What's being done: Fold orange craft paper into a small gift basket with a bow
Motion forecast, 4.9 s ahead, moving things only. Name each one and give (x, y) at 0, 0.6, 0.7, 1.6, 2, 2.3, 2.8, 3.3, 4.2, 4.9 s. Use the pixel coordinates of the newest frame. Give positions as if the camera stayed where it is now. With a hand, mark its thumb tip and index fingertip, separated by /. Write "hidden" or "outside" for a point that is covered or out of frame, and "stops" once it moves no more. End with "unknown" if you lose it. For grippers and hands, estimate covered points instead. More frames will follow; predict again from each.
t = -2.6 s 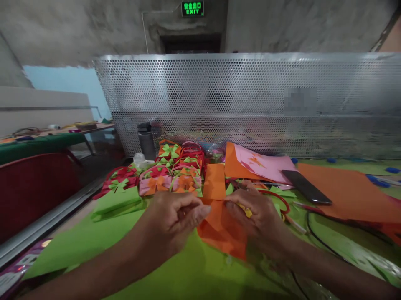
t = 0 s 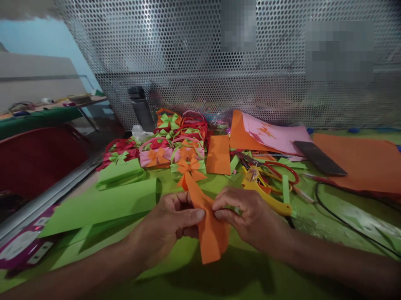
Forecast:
folded orange craft paper: (209, 221) (207, 224) (206, 223) (206, 224) (206, 223) (204, 217) (206, 209) (204, 208) (206, 210) (206, 213)
left hand: (210, 214)/(209, 208) (209, 213)/(199, 213) (208, 212)/(198, 211) (208, 214)/(206, 212) (207, 211)/(210, 212) (205, 208)/(210, 209) (209, 210)/(217, 217) (199, 195)/(208, 217) (212, 208)/(215, 230) (206, 204)/(208, 227)
right hand: (218, 210)/(215, 219) (214, 213)/(212, 218) (213, 217)/(211, 214) (215, 215)/(209, 215) (218, 212)/(207, 211) (210, 270)/(214, 233) (229, 238)/(215, 229) (229, 237)/(214, 230) (229, 234)/(217, 227) (229, 245)/(214, 238)

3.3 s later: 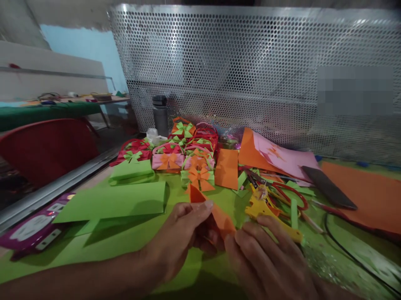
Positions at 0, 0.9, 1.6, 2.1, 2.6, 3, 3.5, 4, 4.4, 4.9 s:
folded orange craft paper: (219, 217) (221, 220) (219, 223) (215, 219) (209, 223) (208, 224) (219, 222) (218, 223) (220, 225) (219, 226)
left hand: (215, 204)/(221, 228) (227, 219)/(227, 242) (220, 214)/(220, 239) (225, 224)/(225, 249) (229, 234)/(237, 261) (229, 246)/(246, 237) (222, 223)/(222, 241) (227, 220)/(235, 220) (222, 225)/(229, 231) (212, 223)/(220, 223)
right hand: (245, 250)/(226, 243) (245, 248)/(230, 240) (244, 259)/(226, 250) (247, 252)/(230, 238) (244, 252)/(230, 238) (242, 251)/(228, 238) (235, 271)/(227, 242) (231, 223)/(228, 218) (230, 222)/(230, 228) (231, 222)/(230, 229)

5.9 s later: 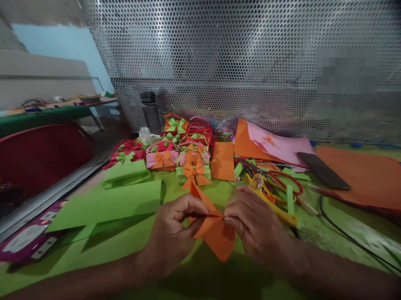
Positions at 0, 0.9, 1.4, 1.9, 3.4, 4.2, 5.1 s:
folded orange craft paper: (214, 221) (212, 219) (213, 219) (212, 221) (212, 222) (212, 225) (217, 229)
left hand: (204, 217)/(206, 218) (204, 217)/(207, 211) (204, 215)/(209, 209) (203, 213)/(208, 210) (206, 217)/(218, 214) (206, 216)/(214, 228) (209, 214)/(216, 224)
right hand: (228, 216)/(227, 225) (224, 219)/(223, 223) (223, 221)/(224, 224) (222, 224)/(222, 226) (229, 225)/(224, 234) (225, 224)/(225, 236) (227, 218)/(221, 228)

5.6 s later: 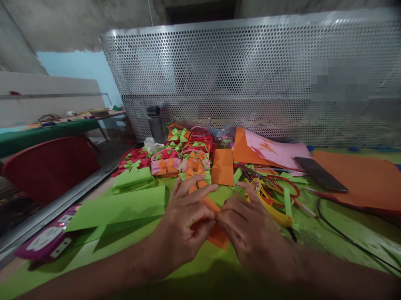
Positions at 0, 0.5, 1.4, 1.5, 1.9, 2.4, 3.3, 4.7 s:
folded orange craft paper: (214, 222) (213, 212) (214, 221) (214, 220) (213, 224) (212, 224) (215, 222) (215, 213)
left hand: (206, 216)/(214, 227) (196, 206)/(203, 213) (209, 214)/(212, 222) (206, 213)/(210, 222) (207, 214)/(212, 223) (207, 210)/(213, 221) (208, 209)/(215, 217) (202, 214)/(206, 198)
right hand: (227, 219)/(223, 230) (233, 215)/(222, 221) (224, 219)/(220, 228) (226, 217)/(219, 227) (224, 223)/(217, 226) (228, 222)/(219, 223) (227, 217)/(218, 220) (233, 203)/(224, 209)

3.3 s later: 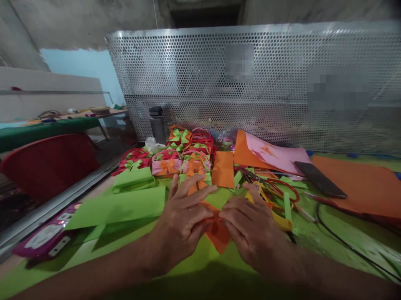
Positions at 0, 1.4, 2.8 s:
folded orange craft paper: (216, 224) (217, 215) (206, 207)
yellow hot glue gun: (268, 210) (268, 210) (257, 201)
left hand: (209, 211)/(216, 219) (204, 215)/(208, 200) (204, 201)/(199, 200)
right hand: (228, 220)/(219, 222) (234, 206)/(225, 211) (266, 209)/(259, 188)

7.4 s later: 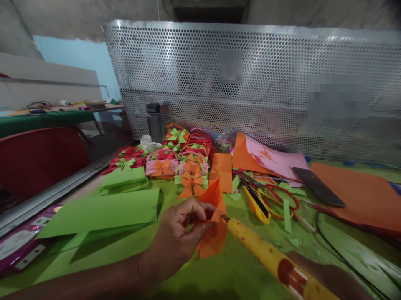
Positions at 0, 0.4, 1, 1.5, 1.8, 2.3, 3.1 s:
yellow hot glue gun: hidden (290, 243) (269, 200) (280, 206) stops
left hand: (210, 223)/(203, 226) (207, 217)/(200, 221) (204, 216)/(195, 219) (204, 217)/(195, 220) (205, 218)/(197, 220) (206, 215)/(199, 216) (209, 224)/(210, 216)

